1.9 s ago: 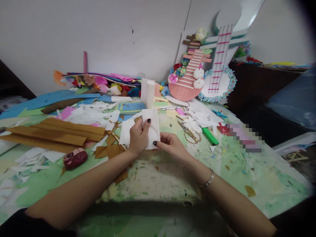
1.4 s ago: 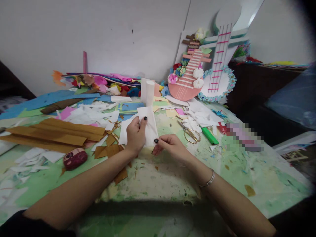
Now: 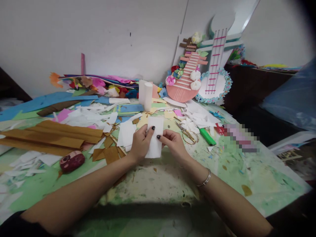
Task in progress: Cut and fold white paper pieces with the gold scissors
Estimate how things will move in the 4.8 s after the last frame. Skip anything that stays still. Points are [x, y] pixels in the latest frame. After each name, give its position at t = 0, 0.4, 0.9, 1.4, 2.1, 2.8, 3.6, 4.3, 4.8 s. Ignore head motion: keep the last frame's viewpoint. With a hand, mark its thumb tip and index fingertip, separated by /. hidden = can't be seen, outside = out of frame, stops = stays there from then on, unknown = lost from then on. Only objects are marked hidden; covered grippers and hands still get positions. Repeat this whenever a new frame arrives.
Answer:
gold scissors: [187, 134] [187, 134] [187, 134] [186, 133] [168, 136] [155, 150] [157, 150] [153, 146] [153, 147]
stack of white paper pieces: [155, 138] [148, 131] [147, 130] [142, 126] [138, 127] [138, 126] [142, 119] stops
left hand: [155, 128]/[151, 135] [147, 122]/[148, 126] [145, 120]/[147, 124] [142, 120]/[143, 121] [136, 120]/[137, 120] [135, 118]/[138, 120] [143, 111]/[144, 119] [139, 111]/[142, 119] [138, 112]/[141, 120]
right hand: [157, 136]/[160, 139] [154, 140]/[156, 147] [153, 143]/[157, 150] [189, 136]/[187, 131] [167, 139]/[161, 134] [158, 141]/[149, 157] [149, 151]/[150, 145] [148, 149]/[156, 144] [154, 144]/[156, 143]

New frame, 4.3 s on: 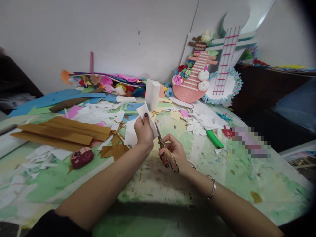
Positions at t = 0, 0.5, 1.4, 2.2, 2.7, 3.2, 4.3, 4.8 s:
gold scissors: [164, 147] [165, 148] [167, 147] [171, 146] [172, 145] [175, 143] [180, 140] [182, 138]
stack of white paper pieces: [148, 119] [150, 119] [153, 121] [157, 125] [159, 126] [162, 127] [168, 133] [169, 134]
left hand: [147, 111]/[150, 119] [147, 112]/[149, 120] [150, 114]/[153, 122] [155, 117]/[158, 123] [157, 119]/[159, 124] [161, 120]/[163, 125] [167, 125]/[163, 134] [168, 126]/[165, 135]
right hand: [157, 149]/[163, 144] [163, 145]/[164, 144] [166, 145]/[169, 140] [170, 143]/[173, 139] [169, 139]/[174, 137] [172, 138]/[177, 136] [178, 135]/[181, 133] [179, 133]/[184, 133]

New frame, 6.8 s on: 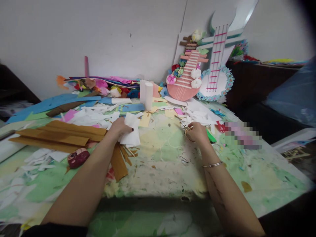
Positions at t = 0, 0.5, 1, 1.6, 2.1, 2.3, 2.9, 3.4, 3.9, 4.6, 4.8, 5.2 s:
gold scissors: [186, 129] [186, 130] [189, 132] [192, 134] stops
stack of white paper pieces: [131, 130] [123, 106] [147, 128] [158, 130] [158, 132] [157, 133] [145, 125] stops
left hand: [132, 129]/[128, 125] [121, 112]/[118, 109] [148, 128]/[146, 122] [152, 131]/[152, 121] [153, 136]/[154, 123] [153, 135]/[155, 126] [141, 128]/[137, 120] [139, 126]/[138, 123] [144, 126]/[143, 122] [141, 123]/[142, 121] [140, 123]/[143, 123] [141, 120]/[144, 120]
right hand: [188, 132]/[188, 128] [189, 132]/[188, 129] [174, 125]/[175, 116] [165, 134]/[168, 127] [166, 136]/[165, 126] [166, 138]/[163, 128] [168, 131]/[170, 124] [168, 131]/[170, 124] [167, 132]/[168, 126] stops

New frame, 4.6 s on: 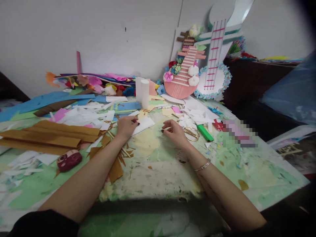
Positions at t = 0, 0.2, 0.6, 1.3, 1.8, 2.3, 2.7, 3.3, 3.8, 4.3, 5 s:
single white paper piece: hidden hidden [144, 122] [151, 131] [152, 132] [152, 135] [151, 139] stops
left hand: [137, 122]/[138, 120] [136, 122]/[139, 122] [137, 119]/[140, 119] [140, 125]/[141, 116] [150, 128]/[149, 123] [149, 142]/[152, 144] [145, 146]/[150, 147] [148, 147]/[151, 151] [148, 148]/[149, 151] stops
right hand: [164, 131]/[164, 125] [164, 131]/[164, 126] [163, 131]/[164, 124] [163, 137]/[157, 138] [158, 141]/[157, 143] [157, 150]/[151, 149] [160, 148]/[155, 149] [158, 148]/[154, 151] stops

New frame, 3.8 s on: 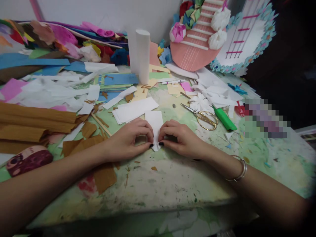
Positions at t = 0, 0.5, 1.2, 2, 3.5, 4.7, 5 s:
left hand: [151, 143]/[152, 146] [151, 142]/[152, 144] [152, 141]/[152, 143] [153, 142]/[155, 143] [152, 154]/[159, 149] [148, 157]/[158, 150] [153, 159]/[160, 154]
right hand: [163, 141]/[160, 144] [162, 141]/[159, 143] [162, 142]/[161, 143] [162, 140]/[157, 142] [161, 141]/[162, 138] [170, 129]/[168, 128] [167, 119]/[163, 110]

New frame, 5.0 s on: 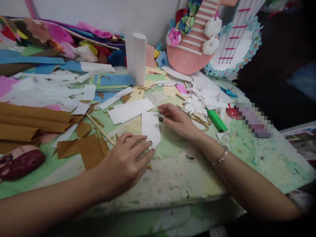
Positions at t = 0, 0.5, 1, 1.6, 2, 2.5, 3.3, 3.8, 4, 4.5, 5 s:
single white paper piece: [151, 128] [150, 126] [149, 125] [149, 119] [181, 96] [151, 127] [149, 127] [150, 125] stops
left hand: [148, 158]/[155, 154] [150, 149]/[152, 149] [149, 142]/[153, 136] [137, 122]/[140, 114] [133, 119]/[130, 103] [144, 139]/[149, 140] [142, 141]/[148, 146] [147, 137]/[150, 137] stops
right hand: [162, 119]/[158, 111] [162, 121]/[156, 116] [161, 117]/[154, 118] [163, 119]/[158, 113] [183, 101]/[184, 100] [161, 134]/[154, 135] [161, 139]/[156, 143] [158, 137]/[154, 141] stops

